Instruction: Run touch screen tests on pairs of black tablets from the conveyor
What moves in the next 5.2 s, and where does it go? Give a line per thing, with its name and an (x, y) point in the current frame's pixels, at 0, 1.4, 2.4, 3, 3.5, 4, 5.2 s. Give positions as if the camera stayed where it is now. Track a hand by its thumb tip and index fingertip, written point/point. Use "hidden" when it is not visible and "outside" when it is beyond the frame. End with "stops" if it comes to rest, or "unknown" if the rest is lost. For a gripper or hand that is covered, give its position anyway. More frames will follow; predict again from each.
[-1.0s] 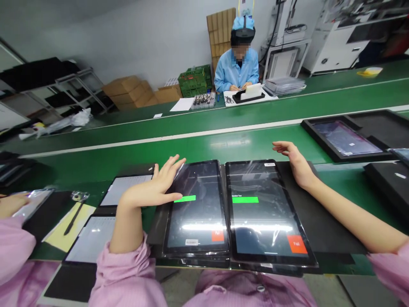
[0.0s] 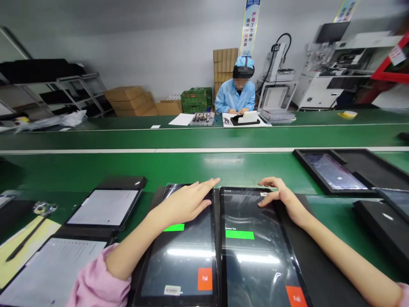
black tablet with label at top corner: (259, 247) (251, 244) (251, 240) (251, 240) (253, 240) (263, 233) (269, 256)
black tablet with label at bottom edge: (181, 247) (185, 238) (189, 232) (190, 225) (186, 236) stops
left hand: (208, 199)/(219, 183) (208, 180)/(199, 178) (211, 189)/(204, 176) (211, 186)/(200, 174) (220, 184)/(224, 162) unknown
right hand: (280, 192)/(259, 204) (256, 189)/(256, 187) (255, 187)/(256, 184) (251, 182)/(257, 184) (250, 161)/(256, 173) (278, 143)/(267, 172) (293, 282)/(268, 262)

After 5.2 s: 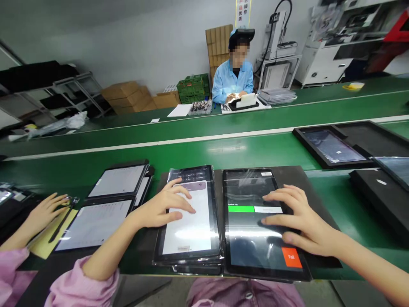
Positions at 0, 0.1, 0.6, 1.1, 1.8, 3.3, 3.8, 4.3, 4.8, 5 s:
left hand: (184, 210)/(193, 211) (184, 189)/(192, 187) (182, 199)/(191, 192) (197, 182)/(201, 173) (209, 165)/(207, 171) (211, 186)/(211, 159) (212, 193)/(212, 157) (177, 178)/(180, 167) (195, 170)/(194, 157) (201, 165)/(203, 166)
right hand: (280, 235)/(261, 225) (279, 220)/(261, 214) (302, 216)/(274, 210) (295, 210)/(268, 202) (293, 203)/(265, 202) (256, 219)/(243, 210) (258, 222)/(237, 206) (250, 218)/(248, 216) (253, 216)/(250, 219) (255, 215)/(249, 218)

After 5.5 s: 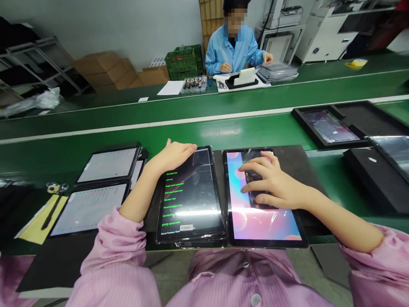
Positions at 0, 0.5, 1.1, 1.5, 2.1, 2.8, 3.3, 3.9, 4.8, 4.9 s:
left hand: (196, 145)/(196, 155) (195, 146)/(196, 151) (194, 145)/(195, 148) (195, 145)/(195, 149) (195, 146)/(195, 154) (196, 147)/(197, 154) (215, 166)/(214, 166) (216, 162)/(216, 164) (213, 162)/(213, 164) (213, 163)/(213, 166)
right hand: (255, 202)/(244, 197) (279, 171)/(252, 170) (281, 168)/(255, 171) (294, 171)/(259, 172) (279, 180)/(253, 181) (294, 152)/(266, 162) (279, 172)/(280, 170) (281, 174)/(282, 172) (279, 172)/(278, 166) (279, 172)/(278, 166)

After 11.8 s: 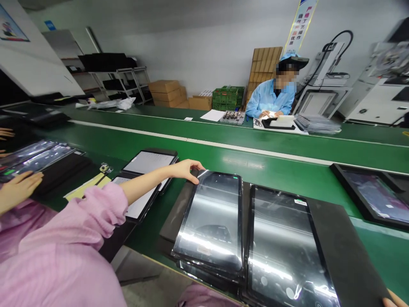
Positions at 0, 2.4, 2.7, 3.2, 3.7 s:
black tablet with label at bottom edge: (212, 220) outside stops
left hand: (198, 186)/(203, 174) outside (233, 202)/(241, 188) (248, 205)/(245, 193) (190, 214)/(196, 189)

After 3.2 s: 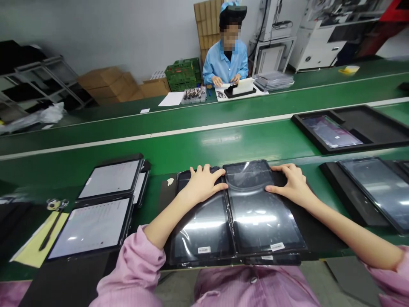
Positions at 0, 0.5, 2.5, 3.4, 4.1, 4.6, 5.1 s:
left hand: (228, 185)/(223, 173) (169, 221)/(171, 191) (154, 226)/(166, 226) (171, 245)/(185, 206) (162, 270)/(177, 220) (168, 249)/(179, 205) (170, 239)/(184, 205)
right hand: (260, 186)/(269, 171) (289, 198)/(284, 181) unknown

